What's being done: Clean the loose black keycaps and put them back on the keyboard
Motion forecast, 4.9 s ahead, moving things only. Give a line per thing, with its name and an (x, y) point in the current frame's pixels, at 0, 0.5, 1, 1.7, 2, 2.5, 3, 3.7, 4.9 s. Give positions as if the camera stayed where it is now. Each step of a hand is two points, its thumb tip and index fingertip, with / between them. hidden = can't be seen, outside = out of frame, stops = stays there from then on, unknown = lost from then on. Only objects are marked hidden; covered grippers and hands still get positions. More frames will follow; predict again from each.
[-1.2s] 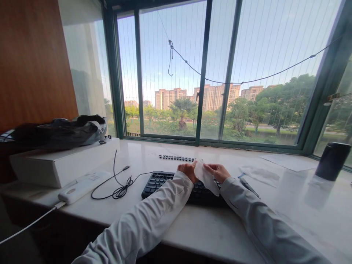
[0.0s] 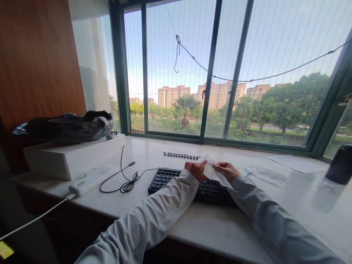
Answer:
white cleaning wipe: (215, 173) (222, 171) (228, 181) (220, 185) (220, 186) (220, 187) hidden hidden hidden
black keycap: hidden (210, 162) (210, 162) (210, 177) (209, 179) (208, 182) hidden hidden hidden
left hand: (211, 173)/(207, 166) (212, 166)/(208, 161) (212, 166)/(208, 160) (213, 180)/(210, 176) (211, 180)/(209, 177) (208, 181)/(208, 180) (210, 185)/(206, 182) (211, 186)/(206, 184) (192, 162)/(190, 163)
right hand: (213, 165)/(213, 169) (216, 160)/(216, 163) (216, 163)/(213, 161) (213, 180)/(212, 177) (211, 182)/(211, 180) (211, 182)/(210, 181) (213, 184)/(216, 187) (212, 184)/(216, 187) (209, 162)/(210, 160)

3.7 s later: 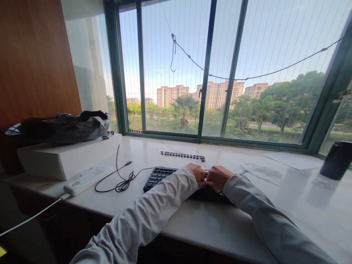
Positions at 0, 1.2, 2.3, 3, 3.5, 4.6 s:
left hand: (207, 183)/(202, 182) (188, 161)/(186, 162) (204, 161)/(203, 158) (205, 165)/(205, 160) (203, 161)/(201, 156) (201, 160)/(198, 158)
right hand: (207, 182)/(211, 184) (206, 160)/(206, 158) (201, 162)/(203, 163) (204, 166)/(203, 166) (212, 167)/(206, 161) (202, 162)/(198, 155)

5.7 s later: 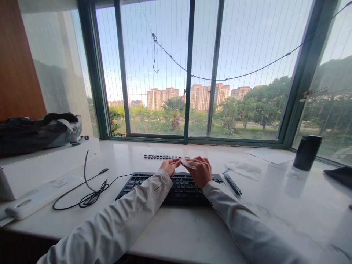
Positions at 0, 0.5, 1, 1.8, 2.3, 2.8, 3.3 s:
white cleaning wipe: (186, 164) (187, 163) (185, 170) (188, 170) (188, 175) stops
black keycap: hidden hidden hidden (175, 154) (183, 160) (183, 162) (184, 164)
left hand: (184, 159)/(182, 159) (184, 160)/(182, 158) (179, 155)/(178, 155) (175, 153)/(174, 151) (183, 163)/(182, 159) (184, 165)/(184, 161) (188, 167)/(183, 163)
right hand: (185, 164)/(181, 160) (185, 161)/(181, 155) (184, 163)/(179, 155) (190, 158)/(185, 159) (191, 156)/(180, 163) (185, 162)/(182, 161) (186, 161)/(184, 163)

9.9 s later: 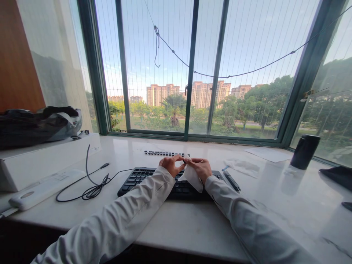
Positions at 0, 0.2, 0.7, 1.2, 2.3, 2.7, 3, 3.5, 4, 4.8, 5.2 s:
white cleaning wipe: (191, 176) (191, 176) (191, 175) (192, 173) (192, 175) (192, 175) (192, 174) (192, 176) (193, 173) (210, 177) (209, 178)

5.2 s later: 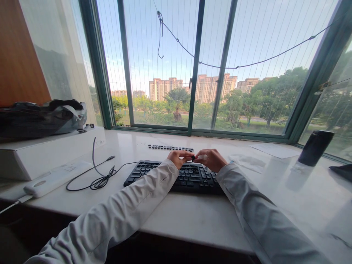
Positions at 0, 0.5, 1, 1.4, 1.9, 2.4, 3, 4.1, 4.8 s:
black keycap: (193, 158) (193, 158) (192, 158) (195, 155) (193, 153) (194, 157) (193, 159) (195, 169) (196, 171)
left hand: (193, 158)/(194, 155) (193, 158)/(192, 155) (193, 157)/(191, 154) (194, 157)/(193, 153) (193, 156)/(192, 154) (195, 162)/(192, 154) (193, 159)/(191, 158) (194, 171)/(196, 170) (194, 172)/(195, 170)
right hand: (195, 161)/(195, 159) (192, 161)/(195, 160) (192, 162)/(193, 156) (194, 158)/(197, 155) (194, 155)/(194, 152) (193, 157)/(192, 156) (193, 162)/(192, 159) (197, 173)/(196, 170) (199, 173)/(197, 172)

